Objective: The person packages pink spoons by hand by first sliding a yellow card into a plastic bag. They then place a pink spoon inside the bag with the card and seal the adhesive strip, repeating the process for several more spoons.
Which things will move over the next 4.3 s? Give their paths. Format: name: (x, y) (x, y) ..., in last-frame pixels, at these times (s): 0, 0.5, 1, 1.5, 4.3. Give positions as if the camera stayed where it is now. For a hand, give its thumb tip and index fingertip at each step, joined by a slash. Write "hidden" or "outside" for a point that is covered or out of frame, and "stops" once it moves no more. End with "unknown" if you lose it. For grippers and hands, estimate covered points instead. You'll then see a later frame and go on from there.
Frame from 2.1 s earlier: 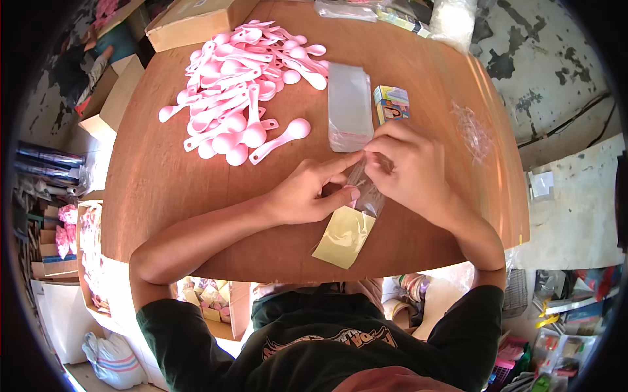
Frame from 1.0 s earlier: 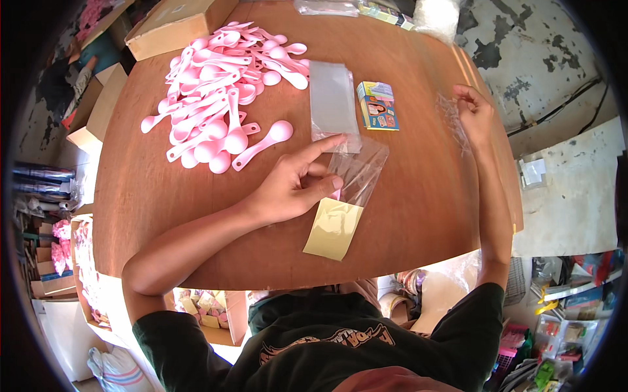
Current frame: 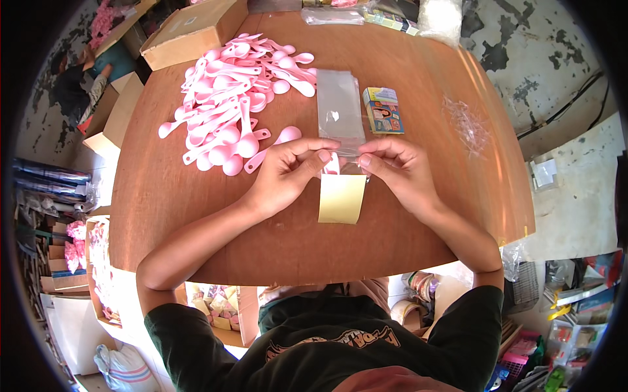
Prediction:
left hand: (325, 157)/(338, 146) (317, 157)/(333, 152) (317, 160)/(331, 160) (329, 180)/(334, 162) (273, 380)/(336, 385)
right hand: (363, 159)/(359, 151) (369, 165)/(361, 161) (369, 168)/(362, 165) (361, 177)/(359, 161) outside

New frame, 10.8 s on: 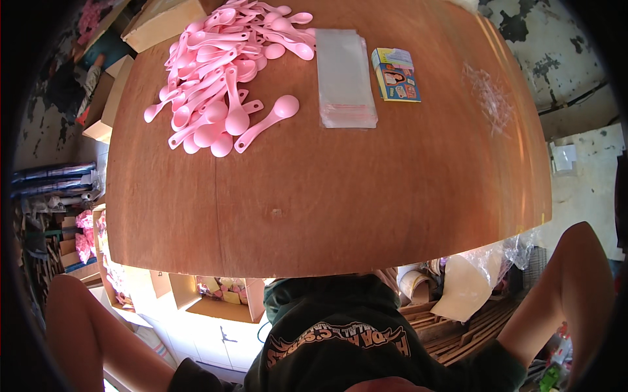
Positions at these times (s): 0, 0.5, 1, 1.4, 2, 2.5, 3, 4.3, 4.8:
printed card with yellow back: (397, 74) (397, 74) (397, 74) (397, 74) (397, 74) (397, 74) (394, 78) (364, 119) (374, 114)

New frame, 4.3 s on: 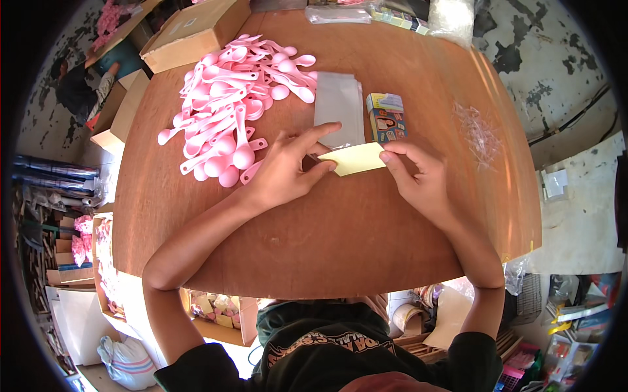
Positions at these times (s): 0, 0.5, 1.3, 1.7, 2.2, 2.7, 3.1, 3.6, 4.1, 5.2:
clear plastic bag: (339, 122) (346, 129) (363, 150) (370, 158) (341, 187) (334, 188) (332, 190) (330, 184) (330, 179) (325, 181)
printed card with yellow back: (355, 159) (364, 154) (343, 166) (340, 180) (321, 209) (323, 212) (321, 213) (321, 207) stops
pink plastic spoon: (296, 89) (296, 89) (296, 89) (296, 89) (296, 89) (297, 89) (327, 108) (342, 89) (386, 112) (336, 160)
left hand: (332, 168)/(338, 128) (362, 159)/(371, 118) (378, 153)/(388, 130) (387, 160)/(401, 121) (341, 204)/(348, 177) (341, 204)/(350, 178) (341, 207)/(351, 179) (342, 200)/(348, 169) (340, 195)/(345, 160) (338, 195)/(338, 141)
right hand: (386, 152)/(388, 148) (392, 150)/(395, 145) (374, 169)/(370, 154) (375, 162)/(371, 154) (383, 132)/(382, 130) (306, 89)/(309, 81) (346, 101)/(345, 93) (355, 95)/(349, 78) (395, 103)/(416, 63) (365, 126)/(358, 117)

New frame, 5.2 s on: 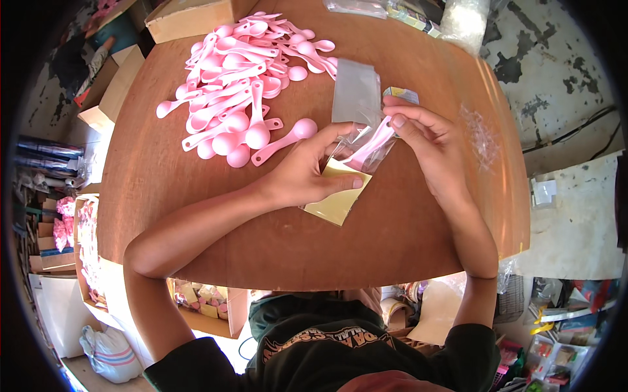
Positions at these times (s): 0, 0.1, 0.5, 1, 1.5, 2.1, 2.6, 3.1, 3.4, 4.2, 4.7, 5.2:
clear plastic bag: (353, 168) (353, 168) (473, 71) (370, 181) (352, 202) (350, 205) (353, 202) (353, 199) (351, 196) (388, 147) (358, 169) (356, 184)
printed card with yellow back: (337, 192) (336, 192) (441, 72) (356, 216) (340, 229) (337, 232) (342, 228) (341, 226) (340, 222) (374, 168) (351, 190) (352, 205)
pink plastic spoon: (369, 147) (368, 150) (485, 70) (376, 181) (358, 195) (358, 199) (362, 194) (361, 193) (359, 189) (390, 141) (365, 156) (361, 168)
thin adhesive backing strip: hidden hidden hidden hidden hidden (364, 148) (474, 106) (477, 117) hidden hidden hidden hidden
left hand: (357, 183)/(361, 129) (359, 185)/(363, 128) (359, 171)/(354, 111) (331, 156)/(367, 135) (355, 176)/(370, 151) (351, 182)/(366, 160) (355, 179)/(373, 148) (352, 173)/(365, 140) (350, 171)/(360, 131) (351, 183)/(353, 115) (361, 186)/(368, 151) (347, 156)/(352, 152)
right hand: (396, 117)/(388, 108) (394, 121)/(384, 115) (517, 63)/(515, 48) (413, 118)/(397, 113) (370, 147)/(374, 145) (369, 149)/(374, 145) (479, 94)/(474, 95) (489, 127)/(481, 115) (408, 140)/(402, 134) (413, 106)/(408, 103) (384, 139)/(373, 142) (372, 158)/(365, 157)

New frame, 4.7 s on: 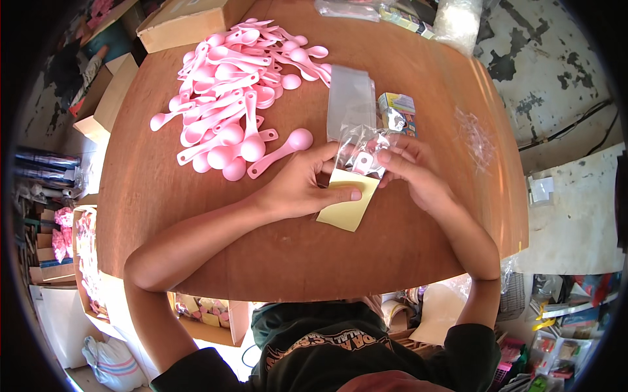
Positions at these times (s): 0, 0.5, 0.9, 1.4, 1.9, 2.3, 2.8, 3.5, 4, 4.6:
clear plastic bag: (354, 178) (353, 193) (348, 199) (349, 198) (343, 199) (340, 201) (340, 201) (341, 193) (348, 183) (338, 186)
printed card with yellow back: (348, 200) (349, 214) (346, 209) (347, 208) (342, 209) (338, 210) (338, 211) (339, 203) (347, 193) (338, 198)
pink plastic spoon: (361, 166) (356, 178) (353, 173) (354, 173) (351, 173) (349, 174) (350, 175) (353, 168) (358, 155) (342, 157)
left hand: (358, 196)/(363, 159) (342, 165)/(347, 161) (330, 161)/(335, 154) (322, 164)/(335, 158) (320, 164)/(333, 161) (317, 162)/(332, 159) (317, 161)/(329, 159) (327, 165)/(333, 145) (329, 173)/(333, 126) (331, 193)/(334, 140)
right hand: (379, 148)/(368, 150) (368, 167)/(360, 165) (372, 166)/(365, 157) (375, 174)/(369, 171) (375, 178)/(366, 172) (378, 183)/(364, 174) (375, 182)/(363, 176) (360, 192)/(362, 171) (368, 179)/(375, 161) (369, 174)/(379, 141)

